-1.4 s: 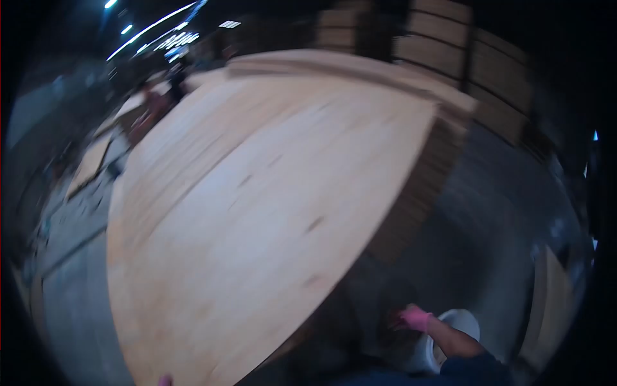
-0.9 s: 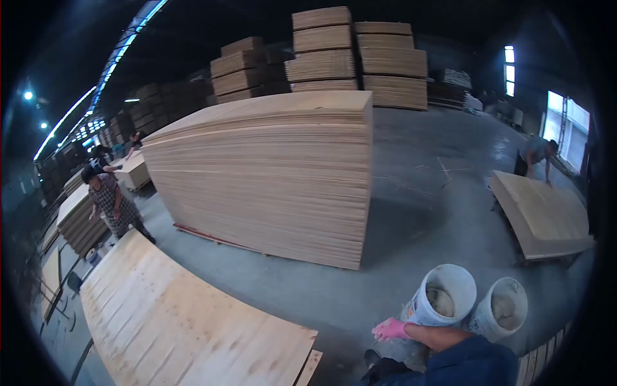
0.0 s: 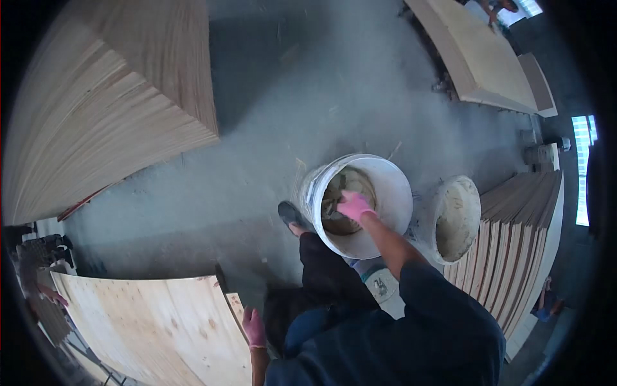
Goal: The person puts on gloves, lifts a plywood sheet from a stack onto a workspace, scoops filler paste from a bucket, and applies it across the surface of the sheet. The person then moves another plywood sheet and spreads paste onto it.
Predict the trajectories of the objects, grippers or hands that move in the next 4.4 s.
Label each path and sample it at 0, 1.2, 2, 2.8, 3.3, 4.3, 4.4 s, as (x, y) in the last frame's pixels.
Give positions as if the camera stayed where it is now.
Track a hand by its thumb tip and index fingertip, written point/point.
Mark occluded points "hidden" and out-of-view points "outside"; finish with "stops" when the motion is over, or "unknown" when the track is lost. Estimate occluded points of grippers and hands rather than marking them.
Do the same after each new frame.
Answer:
plywood sheet: (135, 328) (135, 328) (135, 328) (135, 328) outside (166, 296) (166, 296)
putty scraper: (338, 200) (349, 197) outside outside outside (238, 373) (236, 374)
left hand: (254, 309)/(257, 310) (330, 220)/(317, 208) outside outside outside outside outside
right hand: (338, 205)/(340, 199) (339, 210)/(338, 207) outside outside outside (238, 375)/(238, 370) (235, 377)/(237, 372)

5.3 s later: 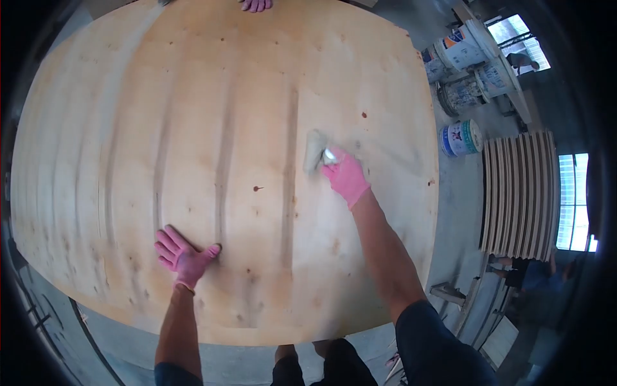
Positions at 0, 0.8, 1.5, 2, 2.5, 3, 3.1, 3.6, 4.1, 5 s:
putty scraper: (329, 155) (304, 256) (263, 319) (326, 296) (196, 309) (125, 266) (118, 252) (106, 269) (112, 139) (82, 290)
left hand: (217, 249)/(165, 229) (173, 288)/(137, 254) (163, 298)/(129, 266) (159, 302)/(129, 268) (145, 312)/(132, 284) (98, 340)/(100, 341) (97, 338)/(99, 340) (59, 266)/(49, 248) (60, 227)/(47, 201) (52, 244)/(42, 219)
right hand: (321, 164)/(322, 152) (310, 258)/(311, 243) (259, 321)/(261, 312) (323, 291)/(326, 290) (193, 317)/(196, 309) (120, 268)/(126, 260) (113, 253)/(123, 248) (103, 271)/(107, 260) (106, 140)/(124, 134) (81, 289)/(82, 282)

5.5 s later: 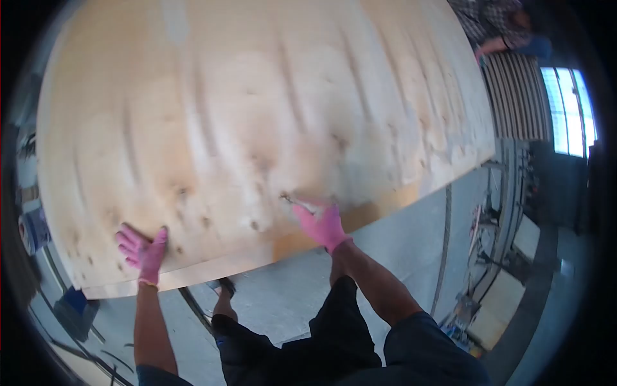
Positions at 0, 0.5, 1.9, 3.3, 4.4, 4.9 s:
putty scraper: (302, 204) (212, 191) (202, 209) (81, 273) (66, 251) (68, 280)
left hand: (163, 232)/(122, 227) (163, 233)/(119, 226) (108, 200)/(76, 194) (71, 317)/(72, 312) (66, 317)/(67, 311) (51, 315)/(52, 311)
right hand: (298, 211)/(298, 197) (212, 198)/(211, 184) (214, 219)/(198, 202) (80, 275)/(81, 265) (68, 255)/(64, 243) (65, 286)/(67, 280)

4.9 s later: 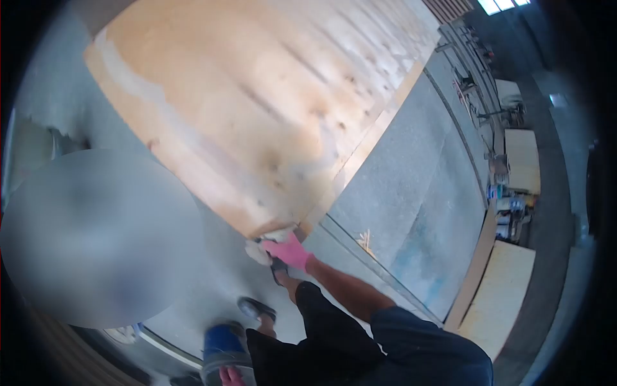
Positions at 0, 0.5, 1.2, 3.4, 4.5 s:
plywood sheet: (304, 48) (304, 48) outside outside outside
putty scraper: (272, 238) (220, 175) (137, 41) hidden (53, 75)

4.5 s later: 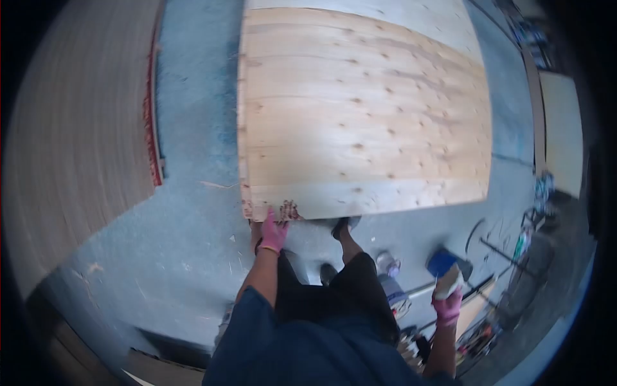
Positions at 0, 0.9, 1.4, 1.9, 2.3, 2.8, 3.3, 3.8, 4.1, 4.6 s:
plywood sheet: (362, 63) (323, 16) (352, 29) stops
putty scraper: (450, 282) (447, 269) (432, 281) (389, 282) (314, 298) (268, 289) (257, 266) (420, 227) (414, 192) (347, 179)
left hand: (273, 212)/(274, 206) (260, 211)/(270, 217) (242, 233)/(244, 237) (191, 260)/(190, 258) (115, 203)/(119, 205) (140, 98)/(144, 102) (182, 47)/(186, 43) (342, 84)/(358, 62) (334, 101)/(361, 70) (334, 101)/(360, 72)
right hand: (439, 287)/(442, 280) (441, 276)/(442, 268) (438, 279)/(432, 271) (400, 285)/(392, 259) (322, 307)/(320, 281) (259, 294)/(281, 266) (262, 267)/(271, 249) (429, 229)/(425, 221) (421, 190)/(417, 191) (344, 184)/(357, 178)

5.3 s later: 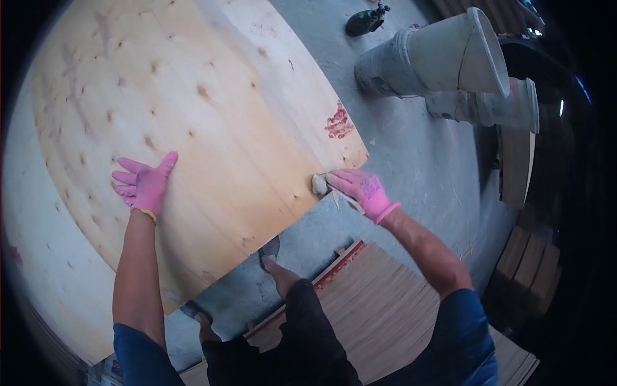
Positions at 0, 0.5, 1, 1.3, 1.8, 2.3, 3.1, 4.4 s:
putty scraper: (338, 190) (221, 269) (50, 181) (47, 194) (97, 260) (153, 335) (66, 291) (54, 301)
left hand: (173, 154)/(121, 164) (104, 261)/(84, 257) (85, 282)/(71, 289) (87, 282)/(73, 289) (116, 346)/(104, 337) (148, 372)/(146, 366) (131, 374)/(131, 371) (67, 320)/(58, 318)
right hand: (339, 189)/(326, 176) (224, 270)/(215, 260) (48, 184)/(51, 185) (48, 198)/(49, 190) (107, 270)/(94, 259) (158, 336)/(145, 329) (62, 292)/(65, 285) (55, 303)/(53, 300)

